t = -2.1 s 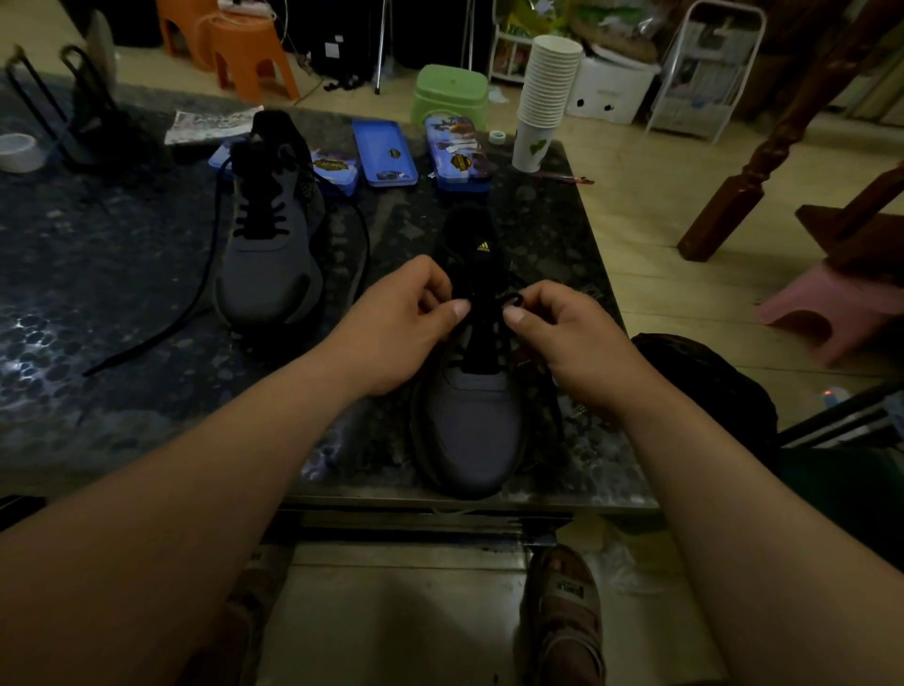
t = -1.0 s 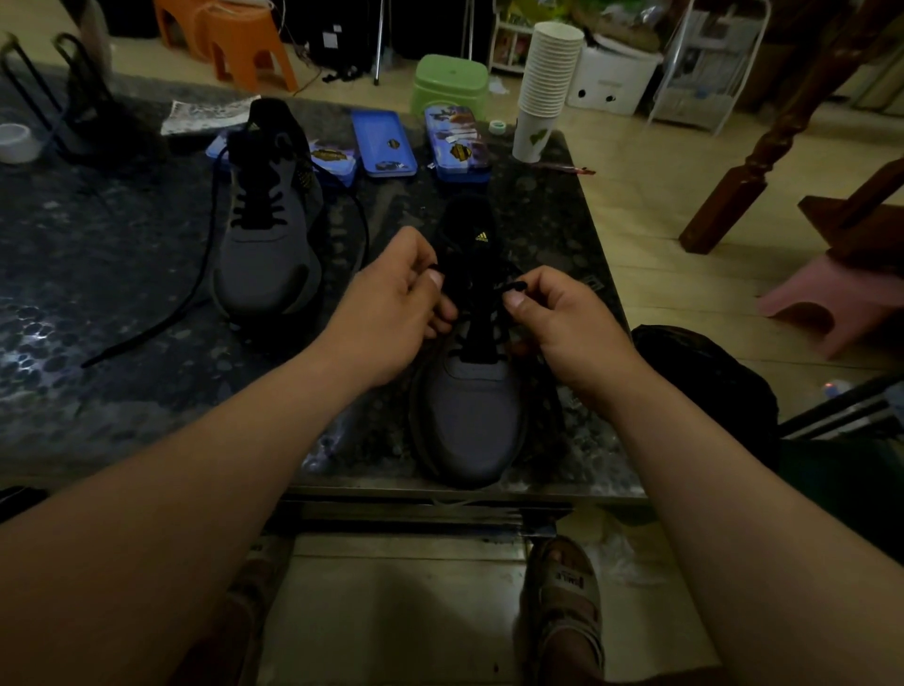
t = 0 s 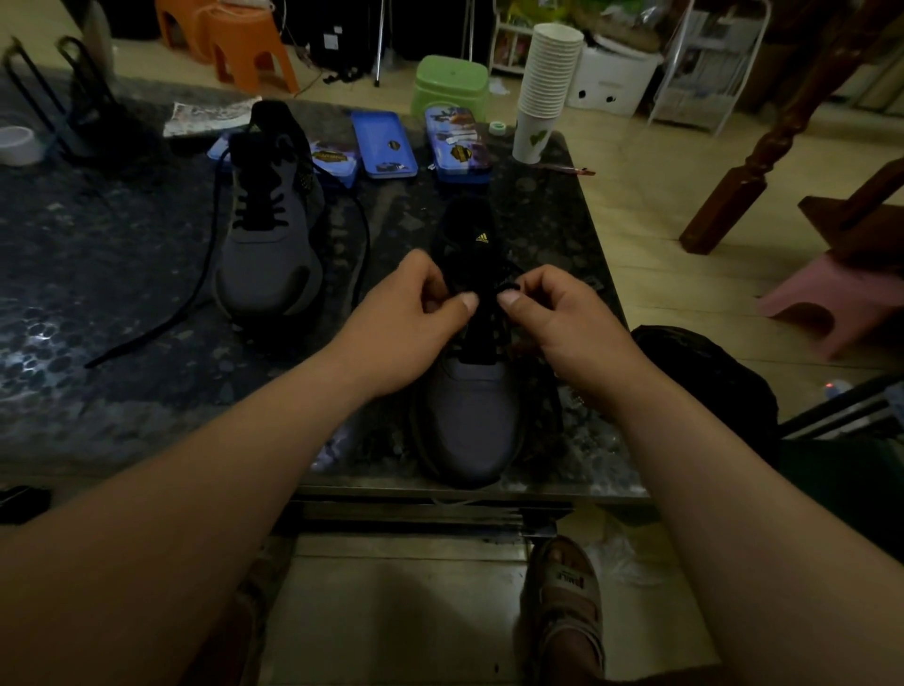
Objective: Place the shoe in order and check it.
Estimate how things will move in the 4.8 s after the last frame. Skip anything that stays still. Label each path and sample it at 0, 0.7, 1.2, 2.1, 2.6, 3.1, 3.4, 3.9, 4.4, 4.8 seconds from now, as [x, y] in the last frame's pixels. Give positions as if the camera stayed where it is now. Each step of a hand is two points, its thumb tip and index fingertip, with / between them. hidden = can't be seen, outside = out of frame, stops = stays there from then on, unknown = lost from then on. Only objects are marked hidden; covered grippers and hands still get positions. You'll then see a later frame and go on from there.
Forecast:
dark grey sneaker with black laces: [472, 352] [472, 352] [470, 354] [473, 350] [472, 350] [466, 357] [454, 368] stops
left hand: [471, 295]/[443, 299] [461, 324]/[429, 316] [465, 318]/[424, 312] [470, 302]/[423, 294] [459, 308]/[432, 295] [458, 315]/[427, 316] [442, 334]/[419, 332] [450, 332]/[417, 334] [435, 330]/[419, 338] [446, 332]/[436, 307]
right hand: [500, 295]/[507, 305] [489, 329]/[519, 311] [482, 318]/[512, 315] [487, 300]/[509, 303] [488, 310]/[512, 298] [482, 312]/[507, 313] [477, 333]/[500, 332] [477, 335]/[495, 356] [485, 336]/[504, 371] [483, 317]/[496, 309]

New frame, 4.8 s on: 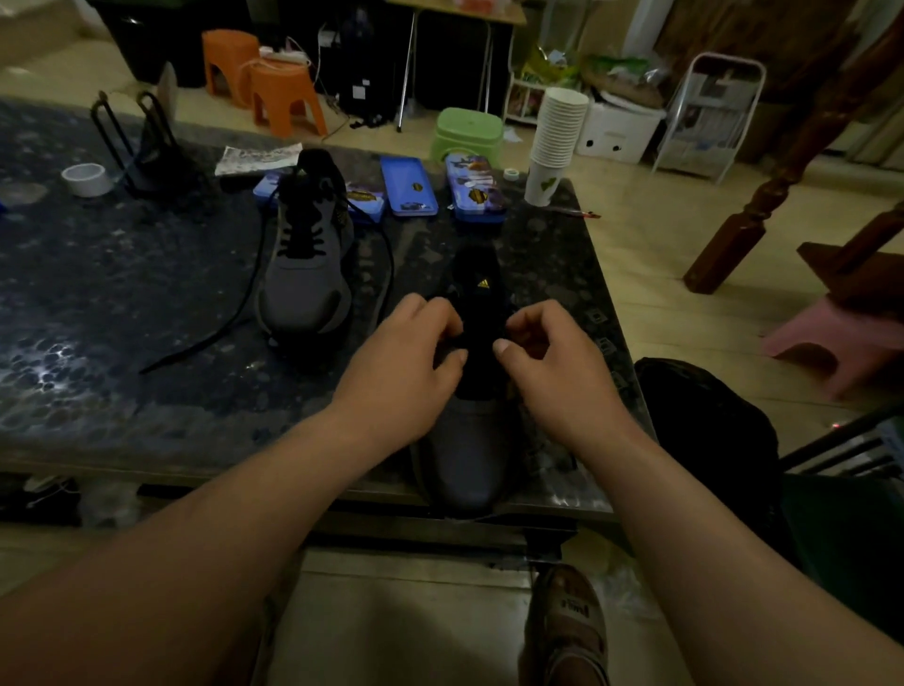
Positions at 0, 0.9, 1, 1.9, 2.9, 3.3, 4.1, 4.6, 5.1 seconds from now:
left hand: [464, 351]/[456, 328] [459, 318]/[454, 310] [460, 315]/[455, 309] [458, 315]/[453, 309] [444, 281]/[442, 292] [452, 304]/[452, 308] [455, 297]/[450, 301] [457, 290]/[446, 301] [482, 330]/[440, 326]
right hand: [498, 340]/[509, 332] [500, 318]/[504, 323] [503, 316]/[508, 322] [500, 315]/[506, 323] [502, 316]/[507, 327] [501, 316]/[507, 323] [525, 300]/[522, 310] [535, 294]/[531, 301] [488, 324]/[511, 337]

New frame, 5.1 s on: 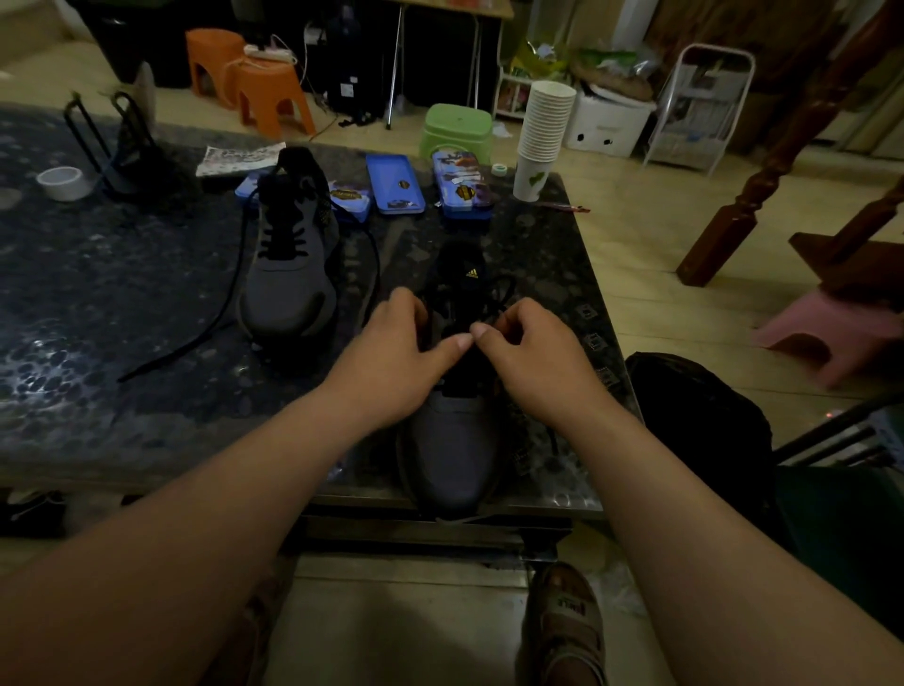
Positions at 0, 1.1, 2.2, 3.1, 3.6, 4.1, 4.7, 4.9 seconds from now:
left hand: [467, 329]/[425, 326] [450, 330]/[420, 328] [414, 274]/[414, 293] [433, 298]/[429, 279] [424, 282]/[421, 294] [407, 272]/[403, 283] [435, 325]/[443, 311] [447, 317]/[444, 308]
right hand: [474, 322]/[497, 336] [477, 336]/[497, 347] [513, 301]/[505, 301] [499, 299]/[498, 292] [521, 290]/[514, 298] [524, 296]/[508, 313] [489, 316]/[488, 311] [501, 305]/[501, 312]

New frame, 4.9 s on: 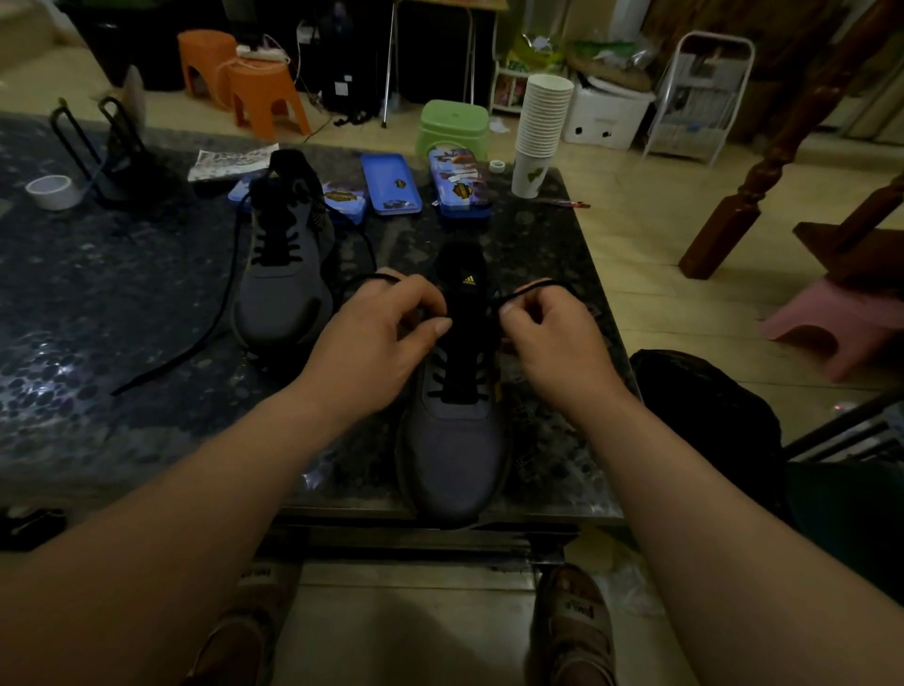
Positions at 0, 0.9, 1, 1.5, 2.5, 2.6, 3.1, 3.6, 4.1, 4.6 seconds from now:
left hand: [445, 322]/[443, 313] [460, 324]/[453, 311] [453, 312]/[443, 303] [436, 321]/[435, 312] [427, 304]/[418, 299] [430, 310]/[430, 300] [413, 272]/[409, 276] [424, 284]/[418, 289] [404, 291]/[404, 293] [409, 309]/[407, 303]
right hand: [501, 308]/[501, 315] [495, 308]/[495, 305] [498, 309]/[498, 307] [487, 330]/[500, 319] [500, 308]/[498, 309] [499, 309]/[496, 310] [494, 316]/[497, 313] [499, 305]/[502, 316] [501, 299]/[502, 310] [502, 289]/[496, 310]

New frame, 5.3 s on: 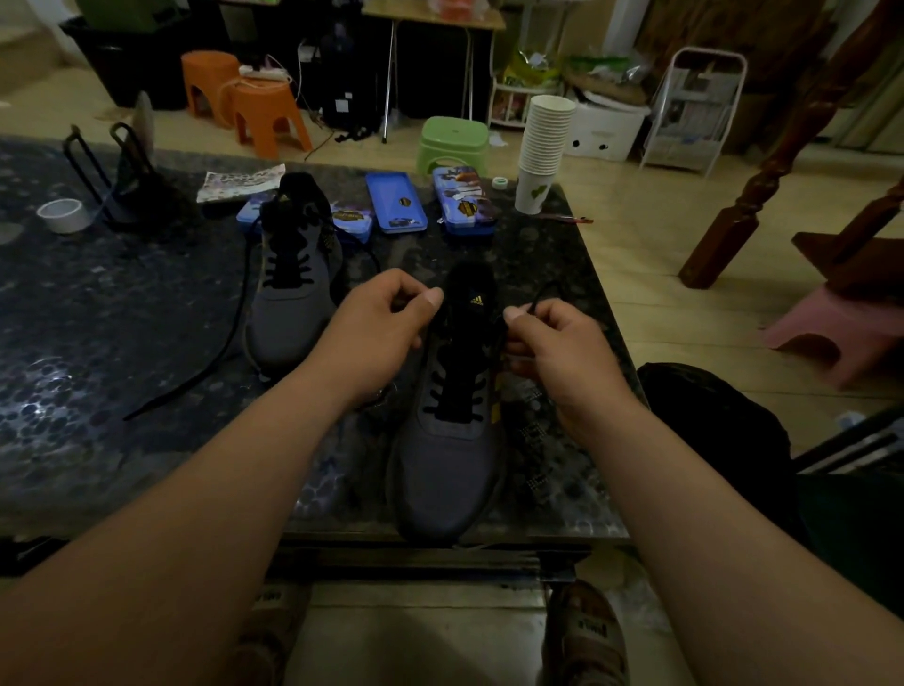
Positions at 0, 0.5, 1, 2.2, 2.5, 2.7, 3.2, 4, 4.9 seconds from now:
dark grey sneaker with black laces: [453, 409] [455, 409] [465, 407] stops
left hand: [434, 288]/[430, 309] [454, 317]/[442, 319] [405, 298]/[416, 295] [467, 360]/[423, 363] [457, 360]/[430, 366] [454, 361]/[428, 369] [457, 360]/[452, 355] [462, 332]/[442, 333] [454, 325]/[446, 329]
right hand: [508, 310]/[506, 326] [507, 314]/[509, 328] [530, 299]/[530, 316] [480, 365]/[505, 373] [487, 365]/[507, 378] [491, 366]/[507, 377] [494, 361]/[496, 356] [492, 326]/[498, 333] [495, 331]/[500, 336]

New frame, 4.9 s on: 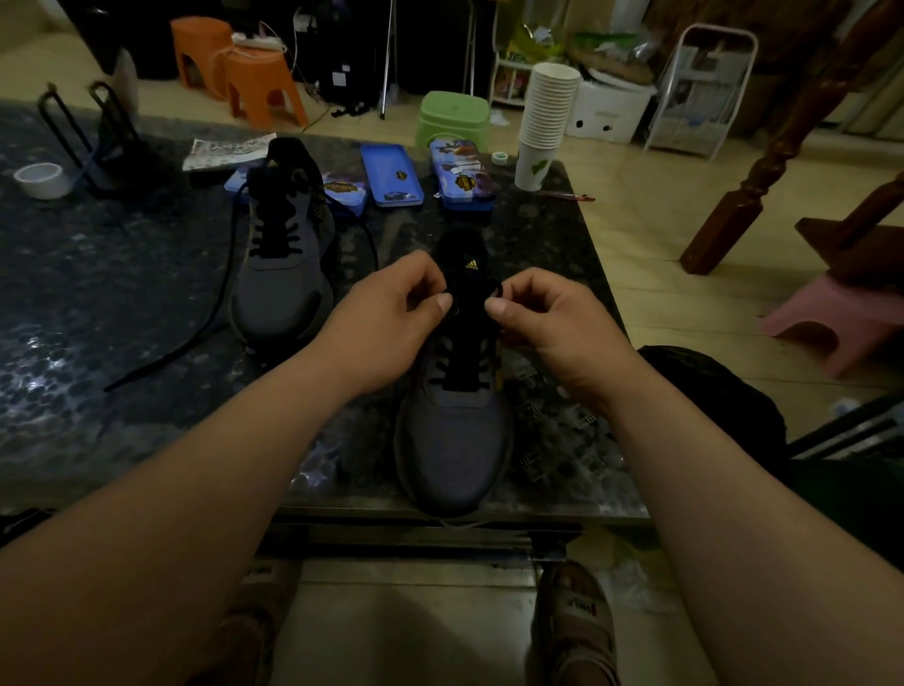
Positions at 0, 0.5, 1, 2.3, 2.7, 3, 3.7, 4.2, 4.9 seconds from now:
left hand: [447, 297]/[438, 301] [441, 288]/[434, 292] [439, 281]/[432, 279] [422, 269]/[434, 275] [394, 250]/[396, 258] [399, 246]/[400, 256] [446, 312]/[444, 304] [436, 286]/[436, 286] [416, 269]/[410, 274]
right hand: [489, 304]/[494, 310] [498, 301]/[500, 309] [496, 299]/[499, 304] [517, 277]/[501, 287] [522, 273]/[519, 279] [524, 250]/[521, 259] [487, 309]/[490, 298] [501, 288]/[502, 299] [520, 283]/[512, 297]

